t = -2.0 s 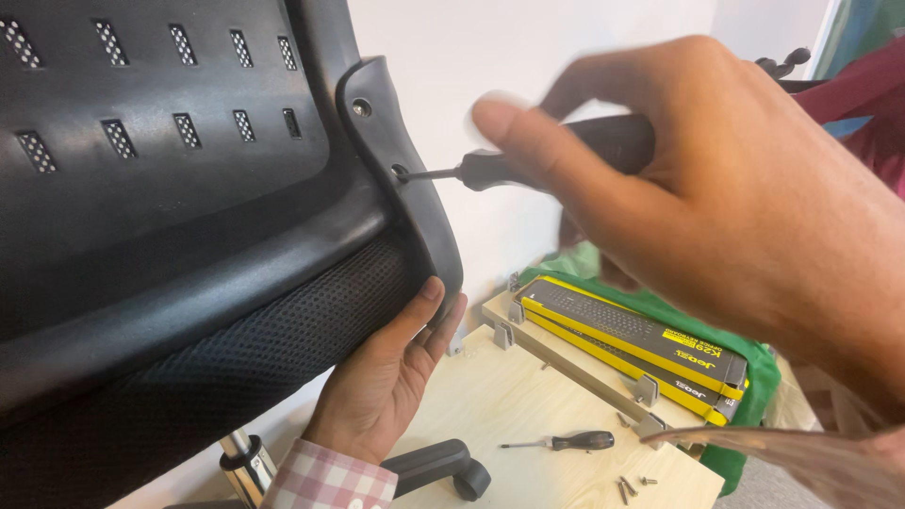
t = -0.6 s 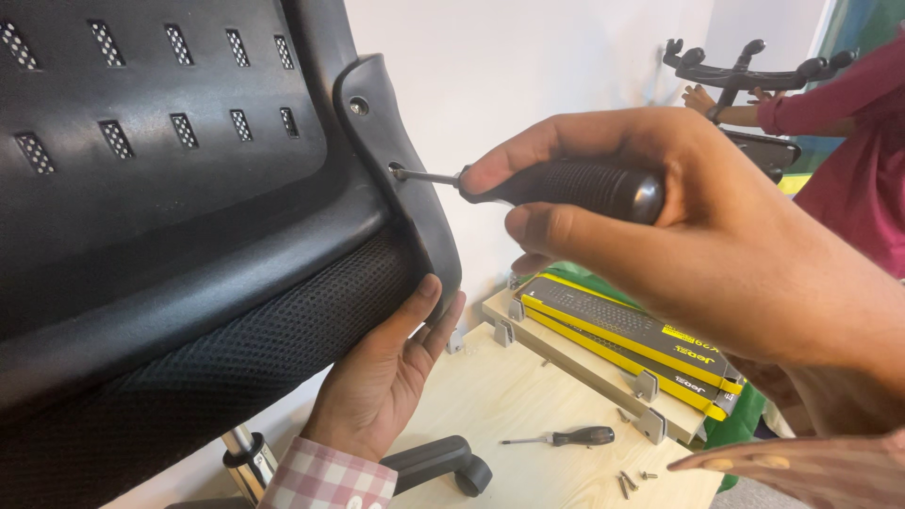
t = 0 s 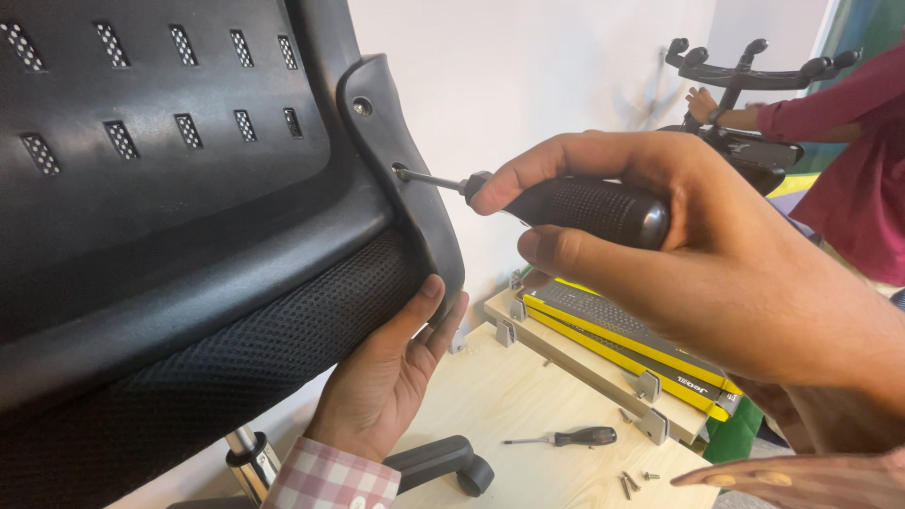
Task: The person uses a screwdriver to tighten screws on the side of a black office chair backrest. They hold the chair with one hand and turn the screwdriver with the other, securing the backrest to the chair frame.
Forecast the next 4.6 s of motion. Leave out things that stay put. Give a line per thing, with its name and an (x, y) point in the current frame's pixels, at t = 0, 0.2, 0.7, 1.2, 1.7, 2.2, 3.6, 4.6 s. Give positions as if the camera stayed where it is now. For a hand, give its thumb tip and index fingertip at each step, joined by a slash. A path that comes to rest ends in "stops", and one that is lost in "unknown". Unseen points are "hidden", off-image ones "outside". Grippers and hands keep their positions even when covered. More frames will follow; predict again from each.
black-handled screwdriver: (534, 198) (543, 193) (548, 180) (549, 176) (535, 148) (515, 166) (538, 151) (544, 143)
right hand: (537, 252)/(491, 216) (557, 235)/(509, 204) (589, 200)/(539, 188) (585, 193)/(534, 186) (536, 185)/(520, 129) (544, 177)/(576, 169) (537, 180)/(523, 131) (537, 185)/(544, 112)

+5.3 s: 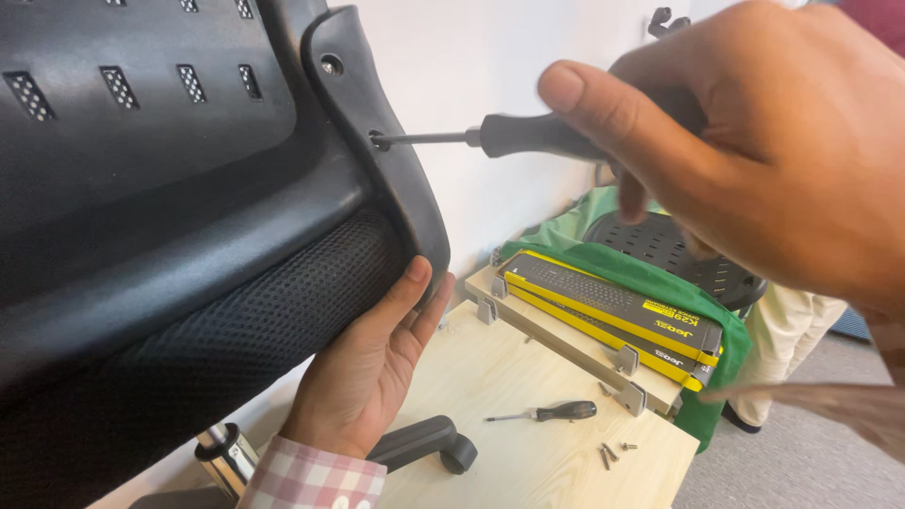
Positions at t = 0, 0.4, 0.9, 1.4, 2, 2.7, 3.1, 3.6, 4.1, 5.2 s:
black-handled screwdriver: (540, 133) (548, 103) (544, 113) (522, 142) (531, 154) (519, 138) (535, 118) (549, 115) (549, 141) (573, 443)
right hand: (591, 118)/(609, 134) (551, 148)/(550, 63) (552, 120)/(564, 82) (579, 137)/(600, 142) (555, 143)/(600, 156) (568, 131)/(594, 131) (533, 146)/(535, 106) (556, 151)/(537, 81) (550, 181)/(530, 161) (583, 464)/(585, 453)

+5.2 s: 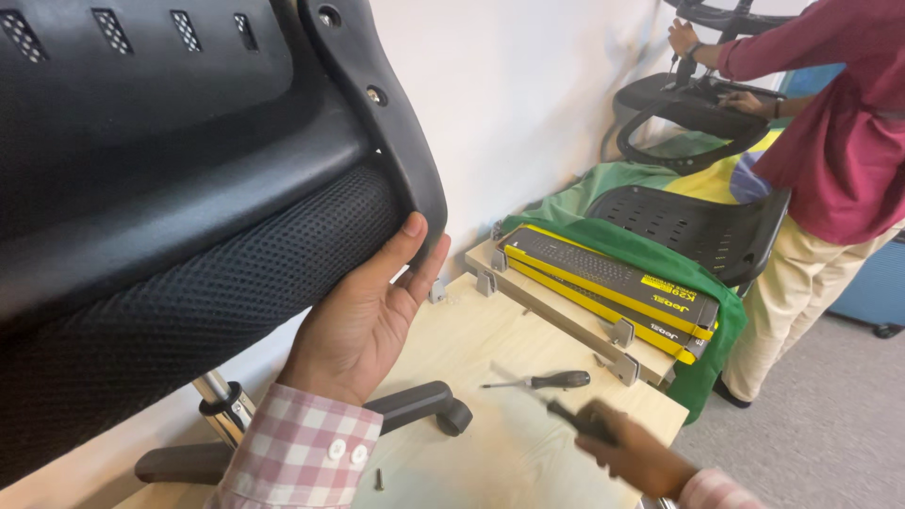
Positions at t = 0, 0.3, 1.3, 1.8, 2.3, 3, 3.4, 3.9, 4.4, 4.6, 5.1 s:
black-handled screwdriver: (560, 410) (542, 444) (523, 451) stops
black and grey-handled screwdriver: (537, 382) (537, 382) (543, 353) (538, 271) (549, 97) (529, 97) (533, 89) (531, 94) (521, 58) (515, 79) (520, 67)
left hand: (416, 231)/(407, 201) (421, 229)/(411, 201) (438, 229)/(434, 212) (432, 235)/(424, 205) (409, 232)/(405, 206) stops
right hand: (575, 439)/(578, 429) (573, 477)/(559, 440) (571, 388)/(571, 372) (554, 310)/(559, 303) (587, 121)/(577, 76) (549, 89)/(542, 64) (557, 72)/(548, 57) (562, 70)/(561, 89) (508, 76)/outside (562, 62)/(592, 46) (551, 43)/(576, 18)

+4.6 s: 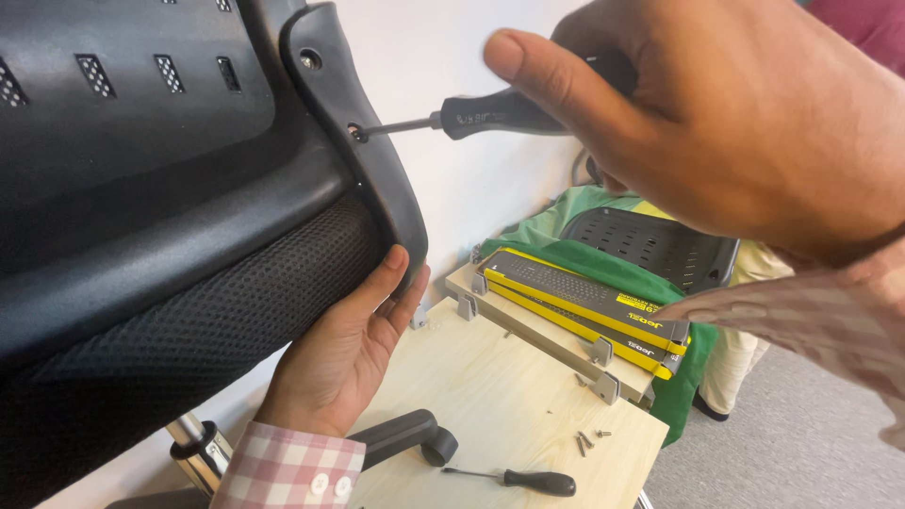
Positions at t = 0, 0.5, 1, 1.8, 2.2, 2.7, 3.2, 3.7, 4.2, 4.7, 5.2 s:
black and grey-handled screwdriver: (498, 112) (500, 100) (501, 92) (495, 113) (500, 97) (507, 86) (494, 117) (498, 119) (500, 98) stops
right hand: (546, 108)/(573, 91) (536, 93)/(557, 67) (512, 127)/(507, 61) (516, 123)/(526, 74) (493, 134)/(476, 82) (519, 131)/(529, 73) (547, 117)/(575, 112) (535, 125)/(564, 110) (495, 120)/(492, 47) (495, 122)/(488, 63) (559, 110)/(507, 86)

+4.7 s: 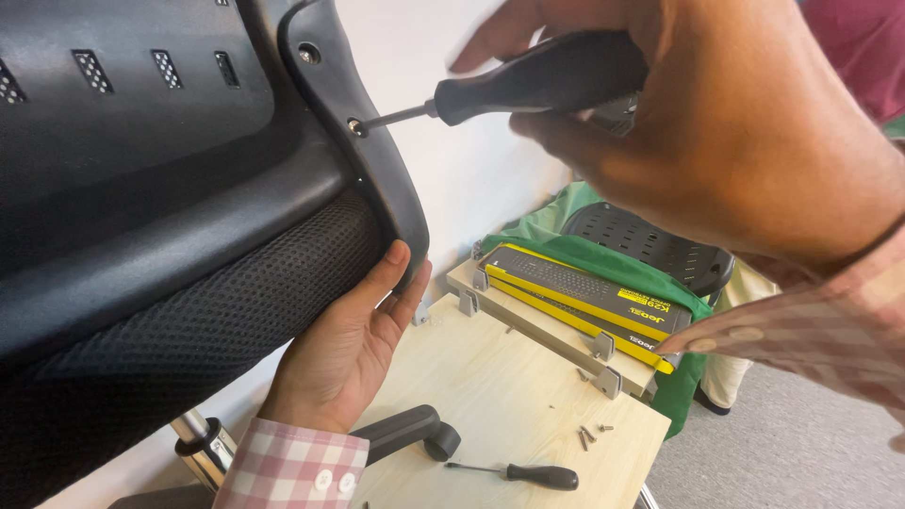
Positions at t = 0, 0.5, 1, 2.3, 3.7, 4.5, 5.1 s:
black and grey-handled screwdriver: (501, 89) (503, 94) (504, 118) (422, 457) (427, 431) (498, 166) (452, 64)
left hand: (403, 256)/(396, 232) (403, 258)/(397, 235) (402, 256)/(396, 233) (421, 394)/(452, 417) (433, 366)/(469, 385) (459, 188)/(505, 199) (360, 257)/(414, 250)
right hand: (496, 117)/(489, 57) (561, 105)/(508, 81) (553, 133)/(517, 66) (551, 394)/(528, 372) (396, 139)/(409, 118) (591, 183)/(561, 204) (484, 54)/(499, 57)

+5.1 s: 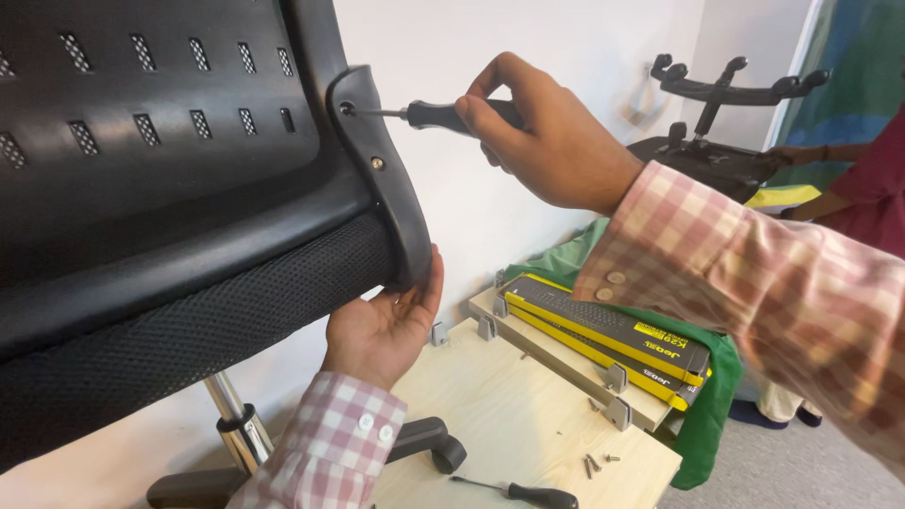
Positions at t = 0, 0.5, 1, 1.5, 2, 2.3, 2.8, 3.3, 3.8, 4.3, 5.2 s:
black-handled screwdriver: (515, 491) (515, 491) (515, 491) (515, 491) (515, 491) (515, 491) (515, 491) (515, 491) (515, 491) (516, 478) (537, 196)
black and grey-handled screwdriver: (436, 116) (422, 107) (421, 96) (401, 85) (399, 92) (395, 70) (432, 129) (471, 429) outside outside outside
left hand: (371, 264)/(416, 260) (386, 264)/(414, 248) (384, 267)/(413, 251) (385, 264)/(410, 249) (384, 258)/(415, 247) (379, 257)/(413, 248) (387, 268)/(416, 253) (368, 273)/(429, 260) (381, 279)/(431, 268) (385, 280)/(432, 268) (393, 285)/(434, 273)
right hand: (456, 110)/(474, 110) (436, 98)/(454, 105) (438, 74)/(470, 109) (426, 107)/(396, 65) (413, 114)/(423, 73) (411, 94)/(409, 51) (460, 160)/(464, 122) (485, 488)/(502, 472) outside outside/(569, 479) (610, 187)/(611, 175)

